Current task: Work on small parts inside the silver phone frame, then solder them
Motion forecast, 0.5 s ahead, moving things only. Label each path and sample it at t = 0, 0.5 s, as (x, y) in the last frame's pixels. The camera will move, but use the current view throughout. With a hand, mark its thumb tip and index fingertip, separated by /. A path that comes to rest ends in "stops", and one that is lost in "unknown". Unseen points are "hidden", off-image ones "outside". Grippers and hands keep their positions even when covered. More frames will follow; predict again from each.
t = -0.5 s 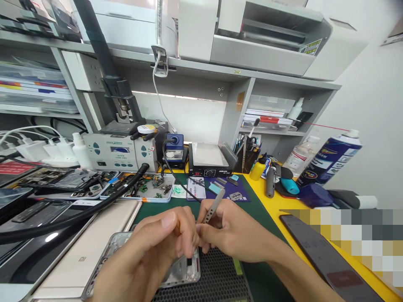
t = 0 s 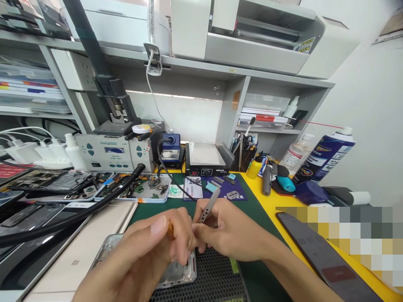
left hand: (164, 206)/(179, 264) (179, 227)/(189, 286)
right hand: (186, 242)/(198, 234) (177, 244)/(199, 233)

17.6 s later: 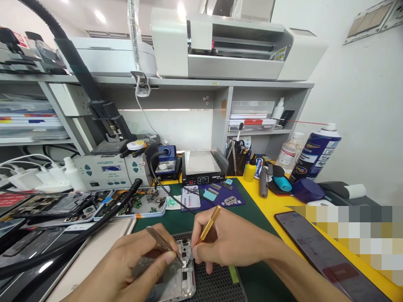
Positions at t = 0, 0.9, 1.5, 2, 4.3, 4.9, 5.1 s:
gold-handled precision knife: (206, 230) (202, 231) (202, 229) (201, 224) (196, 225) (193, 215) (194, 216)
right hand: (198, 262)/(197, 254) (197, 267)/(193, 258) (193, 264)/(196, 257) (193, 261)/(196, 254) (182, 250)/(196, 251) (178, 246)/(188, 244) (179, 240)/(191, 243)

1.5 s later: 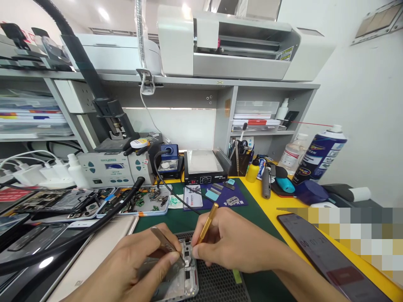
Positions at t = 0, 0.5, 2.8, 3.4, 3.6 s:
gold-handled precision knife: (205, 229) (204, 224) (199, 225) (196, 214) (197, 216)
left hand: (172, 252)/(172, 265) (197, 248)/(188, 241) (169, 252)/(176, 266) (171, 254)/(178, 268) (170, 250)/(177, 264)
right hand: (197, 264)/(200, 257) (197, 260)/(199, 254) (185, 249)/(200, 250) (181, 245)/(191, 243) (182, 239)/(194, 242)

